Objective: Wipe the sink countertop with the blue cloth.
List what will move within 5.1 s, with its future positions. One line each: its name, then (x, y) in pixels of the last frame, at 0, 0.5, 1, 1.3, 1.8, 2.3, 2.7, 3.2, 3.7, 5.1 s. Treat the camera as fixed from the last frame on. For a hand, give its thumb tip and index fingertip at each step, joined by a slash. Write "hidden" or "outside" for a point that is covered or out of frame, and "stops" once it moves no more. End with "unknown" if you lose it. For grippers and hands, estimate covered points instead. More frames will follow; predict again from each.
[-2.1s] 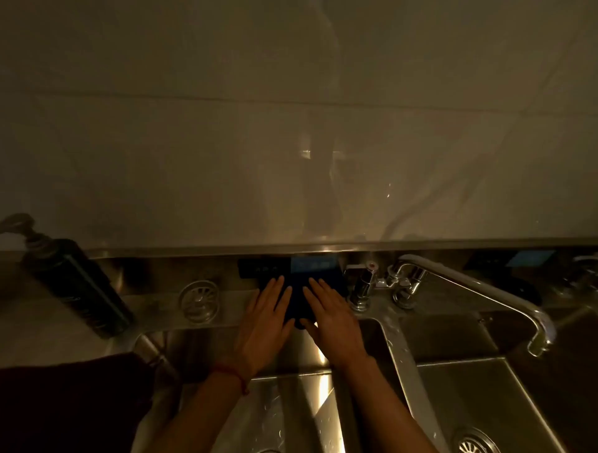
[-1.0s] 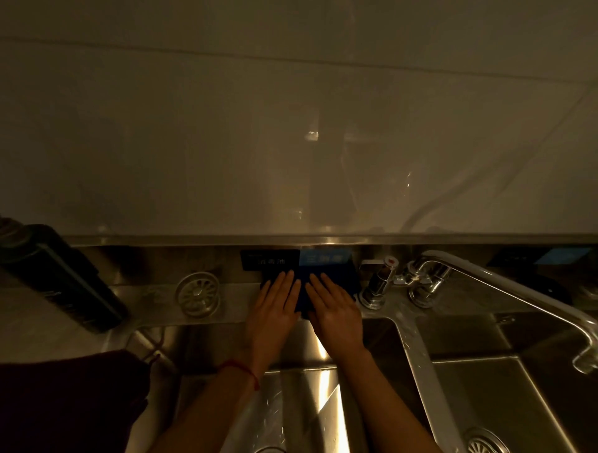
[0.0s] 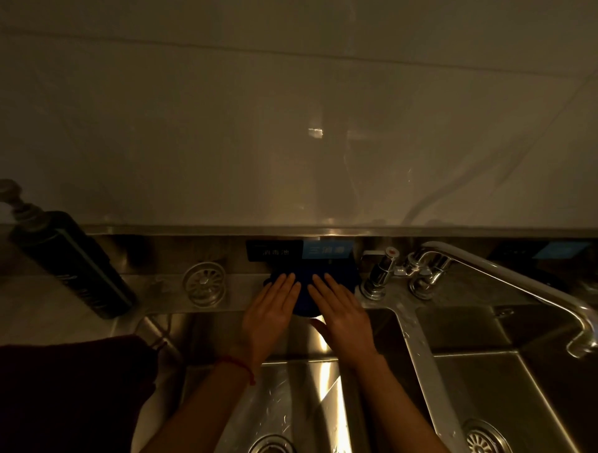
blue cloth: (308, 286) (291, 288) (284, 289) (285, 296) (300, 314) (340, 349) (402, 409) outside outside outside
left hand: (283, 304)/(296, 295) (263, 308)/(273, 290) (260, 304)/(270, 292) (275, 306)/(268, 293) (296, 362)/(284, 308) (319, 377)/(329, 332) (355, 420)/(385, 384) outside outside outside
right hand: (314, 325)/(313, 289) (302, 318)/(294, 287) (298, 314)/(290, 290) (297, 318)/(291, 294) (311, 335)/(306, 311) (342, 381)/(346, 353) outside/(414, 418) outside outside outside

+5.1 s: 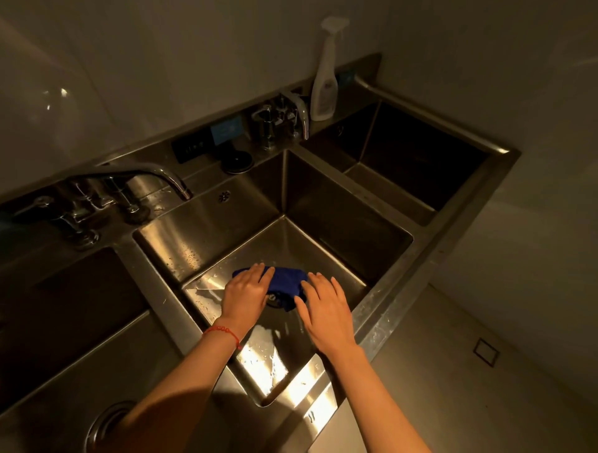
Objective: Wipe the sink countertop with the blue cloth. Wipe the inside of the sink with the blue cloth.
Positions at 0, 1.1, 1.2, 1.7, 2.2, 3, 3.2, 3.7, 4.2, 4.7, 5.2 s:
blue cloth: (277, 283) (259, 288) (257, 288) (253, 295) (251, 303) (249, 305) (248, 304) (241, 291) (240, 302) (237, 305) (229, 291)
left hand: (253, 321)/(263, 284) (255, 292)/(253, 276) (253, 291)/(251, 276) (251, 291)/(252, 278) (249, 326)/(250, 318) (264, 346)/(255, 323) (257, 320)/(244, 304) (243, 304)/(240, 282) (247, 310)/(238, 294) (247, 315)/(240, 295) (233, 309)/(232, 281)

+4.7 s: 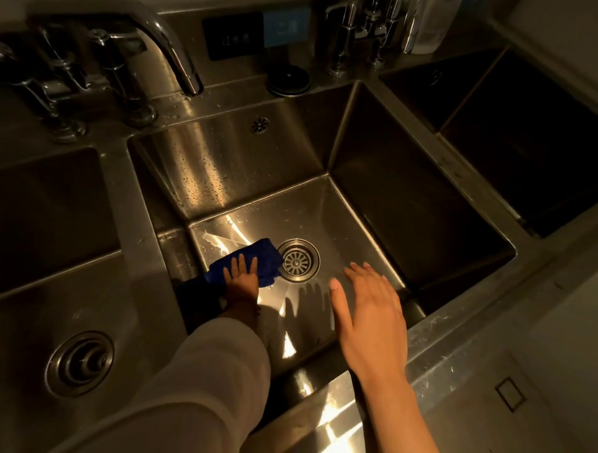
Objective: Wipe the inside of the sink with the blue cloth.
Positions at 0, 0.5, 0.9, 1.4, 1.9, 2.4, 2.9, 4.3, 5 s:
blue cloth: (245, 264) (240, 246) (238, 234) (239, 241) (242, 252) (236, 239) (233, 236) (236, 235) (240, 236)
left hand: (253, 279)/(252, 254) (239, 267)/(247, 235) (238, 260)/(244, 225) (242, 261)/(247, 231) (249, 273)/(249, 241) (235, 261)/(241, 230) (233, 259)/(239, 228) (247, 246)/(245, 234) (253, 250)/(249, 225)
right hand: (334, 280)/(342, 267) (334, 280)/(342, 265) (332, 278)/(342, 265) (330, 276)/(342, 264) (331, 278)/(342, 265) (330, 278)/(342, 270) (332, 280)/(343, 271) (377, 265)/(385, 260) (379, 263)/(386, 260)

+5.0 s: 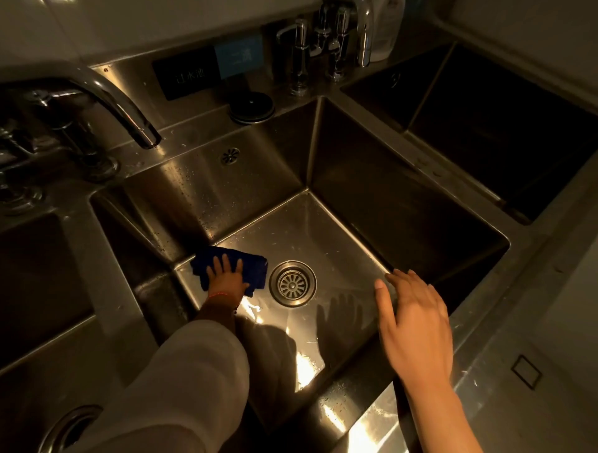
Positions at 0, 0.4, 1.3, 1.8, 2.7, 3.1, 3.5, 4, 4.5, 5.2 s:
blue cloth: (230, 269) (237, 269) (243, 260) (260, 246) (283, 232) (282, 232) (272, 239) (250, 250) (250, 251) (265, 242)
left hand: (246, 281)/(237, 256) (251, 276)/(242, 254) (264, 272)/(248, 247) (281, 260)/(265, 236) (302, 245)/(289, 222) (299, 248)/(286, 224) (288, 256)/(275, 231) (267, 268)/(254, 243) (266, 267)/(255, 242) (281, 258)/(272, 233)
right hand: (378, 283)/(384, 275) (379, 284)/(384, 276) (378, 282)/(382, 275) (379, 282)/(383, 273) (373, 280)/(382, 268) (374, 280)/(382, 267) (377, 282)/(381, 268) (374, 283)/(382, 272) (378, 281)/(385, 270) (406, 259)/(410, 253)

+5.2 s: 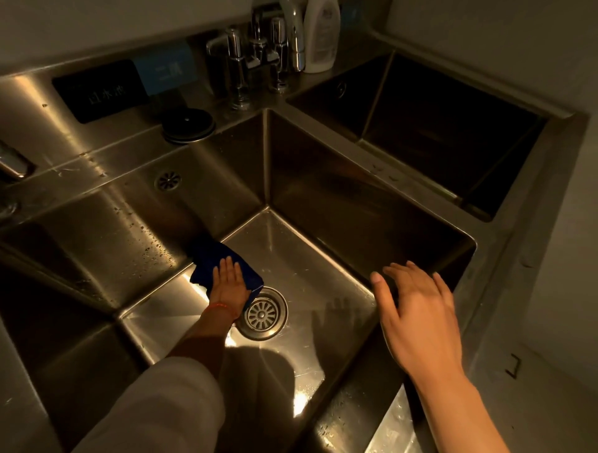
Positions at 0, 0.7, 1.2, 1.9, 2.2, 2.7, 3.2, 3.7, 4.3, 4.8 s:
blue cloth: (225, 270) (231, 267) (246, 253) (262, 241) (265, 241) (270, 246) (267, 243) (271, 244) (270, 245) (278, 250)
left hand: (245, 285)/(233, 259) (250, 286)/(232, 256) (262, 269)/(248, 242) (274, 257)/(265, 229) (273, 259)/(271, 229) (268, 268)/(278, 237) (288, 265)/(278, 238) (277, 272)/(282, 244) (280, 269)/(280, 241) (285, 274)/(289, 247)

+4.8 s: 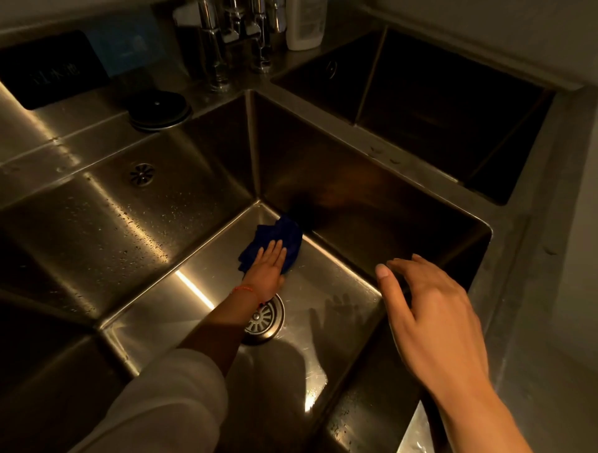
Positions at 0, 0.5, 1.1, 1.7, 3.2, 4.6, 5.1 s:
blue cloth: (272, 247) (290, 257) (289, 253) (285, 250) (310, 274) (339, 287) (334, 287)
left hand: (280, 271)/(283, 242) (298, 284)/(301, 254) (296, 277)/(297, 248) (290, 270)/(297, 247) (303, 297)/(315, 268) (319, 301)/(350, 286) (348, 304)/(358, 274)
right hand: (381, 271)/(378, 258) (382, 272)/(378, 259) (382, 272)/(380, 258) (383, 270)/(380, 259) (446, 300)/(428, 268) (435, 296)/(427, 263) (438, 298)/(425, 266)

